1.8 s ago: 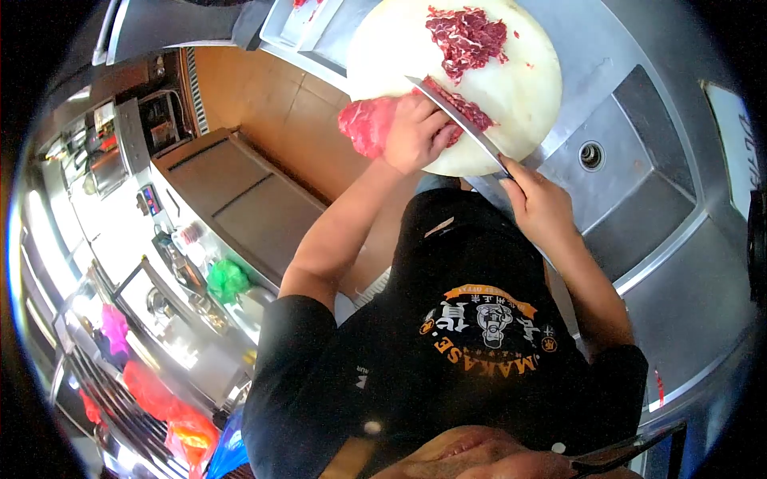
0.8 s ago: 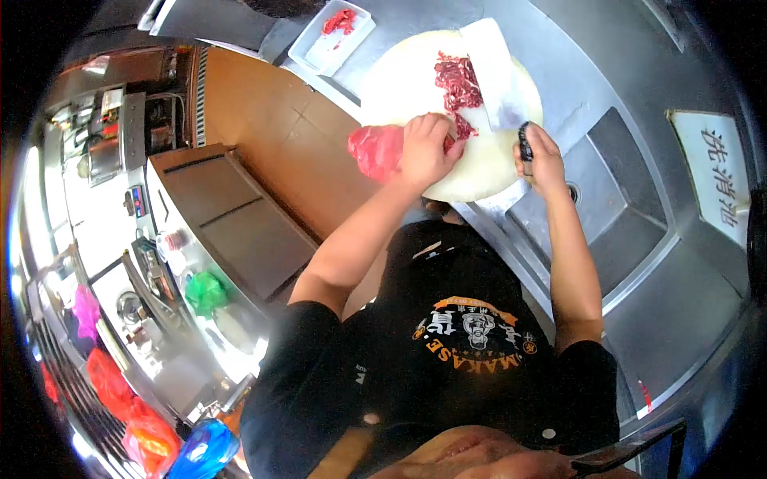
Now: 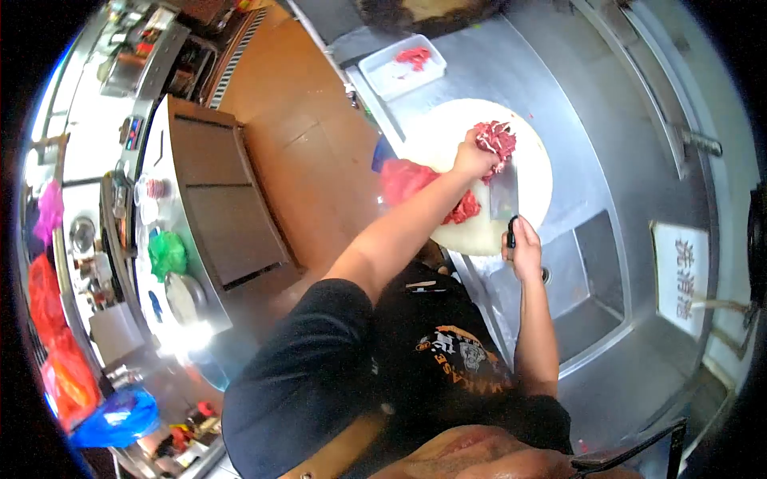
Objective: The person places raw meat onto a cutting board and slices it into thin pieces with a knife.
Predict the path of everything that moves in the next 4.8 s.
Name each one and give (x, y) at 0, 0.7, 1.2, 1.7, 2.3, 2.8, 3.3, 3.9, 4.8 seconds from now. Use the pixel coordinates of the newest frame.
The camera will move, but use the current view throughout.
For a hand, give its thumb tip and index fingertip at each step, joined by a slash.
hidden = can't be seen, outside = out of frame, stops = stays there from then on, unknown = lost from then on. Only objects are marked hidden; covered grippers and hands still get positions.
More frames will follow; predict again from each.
steel cleaver with black handle: (503, 192) (491, 145) (505, 215) (515, 213) (519, 217) (534, 228) (532, 227) (502, 219) (499, 201)
large slab of raw meat: (425, 192) (425, 192) (436, 186) (449, 178) (462, 186) (465, 191) (455, 187) (449, 182) (446, 181)
small heap of meat slices: (495, 143) (396, 69) stops
left hand: (498, 157)/(481, 129) (402, 130)/(399, 108) (449, 204)/(462, 177) (442, 197)/(453, 168) (476, 221)/(490, 172) (465, 218)/(476, 174) (472, 216)/(488, 210) (487, 217)/(495, 206) (484, 212)/(491, 204)
right hand: (517, 217)/(507, 217) (500, 185)/(500, 178) (503, 264)/(510, 251) (515, 261)/(518, 249) (519, 261)/(520, 251) (520, 267)/(522, 256) (516, 269)/(519, 258) (508, 272)/(512, 256) (506, 245)/(506, 234)

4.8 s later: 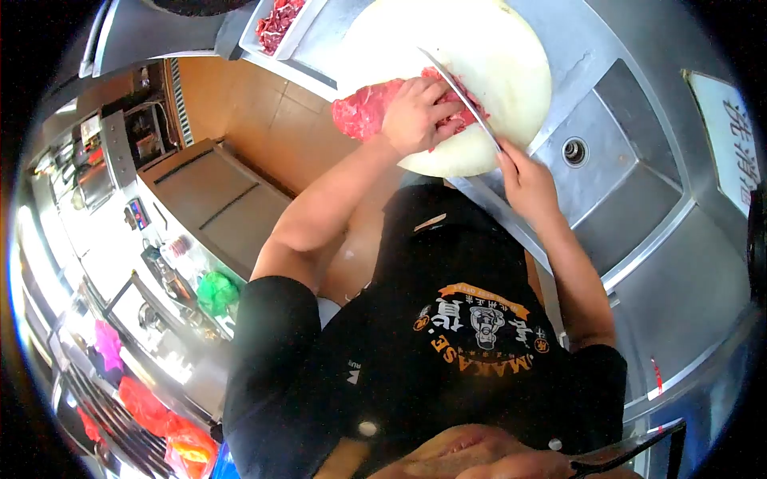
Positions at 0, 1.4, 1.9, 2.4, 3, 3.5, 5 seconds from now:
steel cleaver with black handle: (466, 99) (465, 100) (477, 93) (450, 91) (431, 66) (468, 115) (480, 93)
right hand: (499, 154)/(496, 137) (495, 150)/(490, 131) (498, 129)/(496, 113) (493, 154)/(490, 135) (476, 116)/(472, 98) (506, 177)/(505, 154) (499, 134)/(498, 117)

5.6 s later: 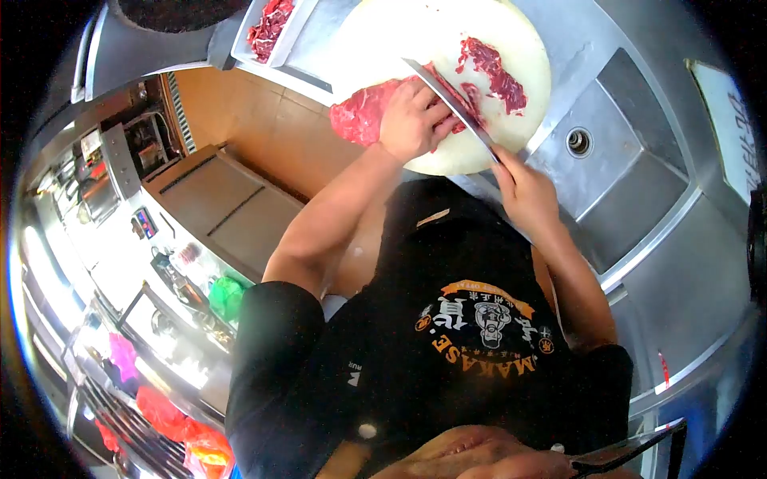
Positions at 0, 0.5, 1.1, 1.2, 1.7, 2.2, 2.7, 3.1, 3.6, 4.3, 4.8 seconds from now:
steel cleaver with black handle: (457, 109) (461, 66) (458, 111) (453, 107) (448, 108) (458, 114) (465, 89) (440, 100) (396, 44) (467, 129) (467, 132)
left hand: (454, 120)/(455, 107) (452, 121)/(452, 108) (452, 121)/(453, 110) (450, 121)/(451, 110) (450, 121)/(454, 106) (447, 120)/(451, 109) (440, 119)/(445, 106) (444, 120)/(450, 107) (444, 120)/(447, 111) (430, 117)/(437, 106) (428, 117)/(437, 103)
right hand: (490, 161)/(488, 137) (486, 102)/(483, 87) (492, 165)/(491, 142) (488, 155)/(487, 134) (493, 162)/(492, 141) (492, 164)/(491, 145) (488, 123)/(486, 106) (483, 156)/(483, 137) (445, 85)/(445, 77) (482, 165)/(482, 143) (455, 119)/(455, 105)

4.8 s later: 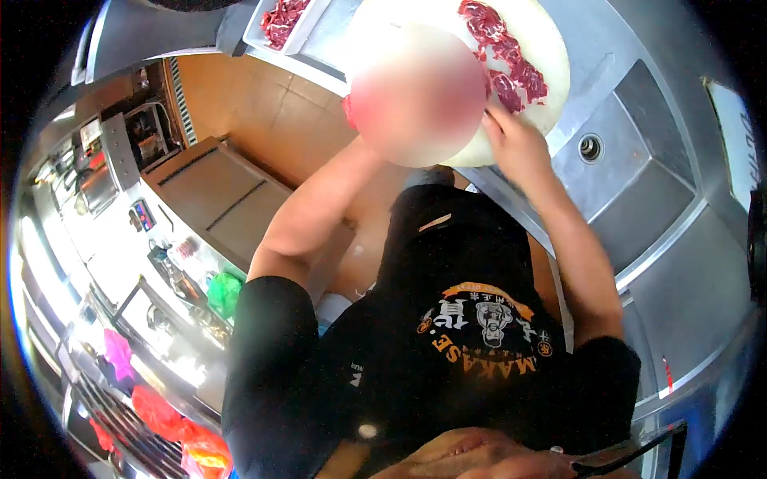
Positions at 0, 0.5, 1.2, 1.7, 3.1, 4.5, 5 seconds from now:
steel cleaver with black handle: (494, 132) (495, 135) (418, 43) (487, 127) (474, 113) (417, 59) (466, 105)
left hand: (453, 114)/(464, 100) (451, 114)/(460, 101) (450, 110)/(461, 96) (449, 109)/(456, 97) (449, 109)/(455, 96) (443, 108)/(448, 97) (445, 105)/(446, 94)
right hand: (482, 118)/(481, 104) (513, 174)/(514, 153) (465, 93)/(466, 78) (509, 169)/(509, 148) (487, 135)/(486, 117) (459, 98)/(460, 86) (509, 167)/(509, 146)

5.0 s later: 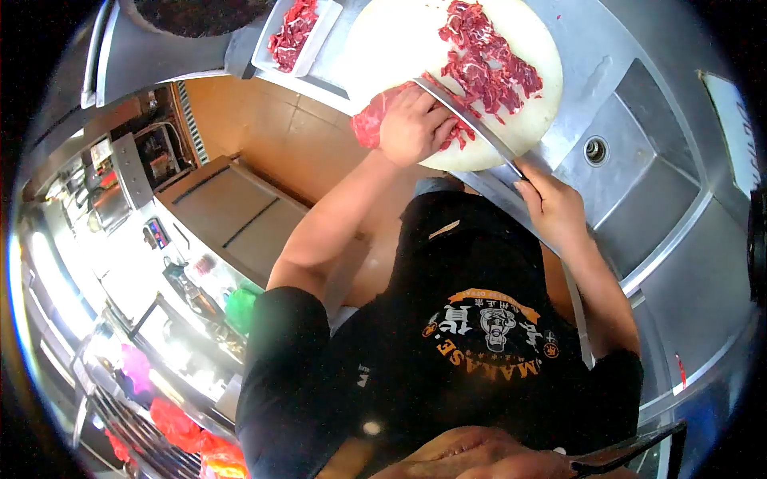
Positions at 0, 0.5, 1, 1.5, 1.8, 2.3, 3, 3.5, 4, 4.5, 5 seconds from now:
steel cleaver with black handle: (472, 122) (481, 126) (495, 42) (565, 89) (532, 109) (336, 59) (552, 176) (558, 234) (584, 178) (580, 157) (523, 141)
large slab of raw meat: (394, 116) (400, 117) (402, 112) (417, 116) (417, 116) (417, 116) (417, 116) (417, 116) (432, 117) (450, 83) (446, 83)
large heap of meat slices: (488, 61) (488, 61) (488, 61) (507, 66) (508, 69) (292, 2) (295, 33) stops
thin meat slice: hidden hidden hidden (467, 18) (467, 18) (467, 18) (481, 25) (268, 30) hidden hidden hidden
small scrap of raw meat: hidden hidden hidden hidden hidden hidden hidden hidden hidden (519, 87) (508, 67)
left hand: (452, 123)/(453, 112) (454, 122)/(459, 110) (453, 107)/(447, 97) (492, 59)/(464, 31) (510, 99)/(480, 49) (303, 19)/outside (473, 17)/(482, 6) (282, 32)/(275, 18) (407, 140)/(387, 112) (429, 92)/(404, 67) (425, 90)/(416, 76)
right hand: (516, 180)/(515, 159) (504, 159)/(502, 144) (538, 91)/(522, 92) (587, 133)/(574, 149) (553, 153)/(540, 159) (379, 93)/(375, 90) (537, 233)/(533, 229) (569, 272)/(557, 272) (571, 226)/(573, 214) (559, 212)/(564, 196) (511, 204)/(520, 185)

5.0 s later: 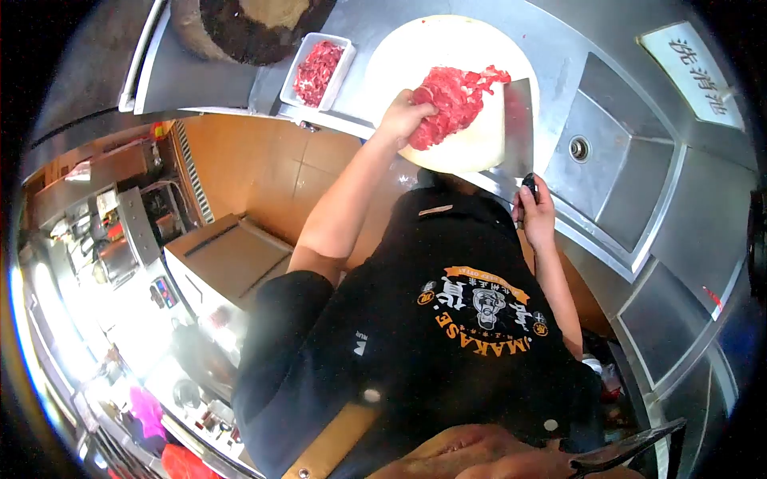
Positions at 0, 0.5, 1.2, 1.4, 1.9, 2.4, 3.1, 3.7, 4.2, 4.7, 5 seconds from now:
steel cleaver with black handle: (519, 134) (519, 135) (467, 95) (468, 96) (520, 143) (534, 142) (535, 135) (534, 122) (526, 119) (521, 119) (514, 107)
large slab of raw meat: (448, 104) (436, 109) (430, 117) (426, 118) (391, 110) stops
small scrap of raw meat: (496, 75) (470, 58) (455, 59) (455, 59) (463, 75) (494, 91) (502, 107) stops
left hand: (437, 105)/(426, 97) (431, 122)/(415, 117) (418, 136)/(403, 131) (409, 135)/(396, 130) (448, 84)/(450, 73) (485, 81)/(487, 81) (482, 122)/(490, 103) (505, 115)/(492, 95) (516, 131)/(499, 101) (520, 136)/(500, 101) (520, 136)/(499, 102)
right hand: (522, 187)/(525, 173) (522, 185)/(526, 172) (493, 137)/(495, 123) (495, 137)/(497, 122) (542, 192)/(537, 180) (554, 186)/(544, 183) (543, 172)/(553, 141) (549, 160)/(554, 129) (540, 155)/(545, 124) (532, 149)/(538, 119) (527, 145)/(533, 112)

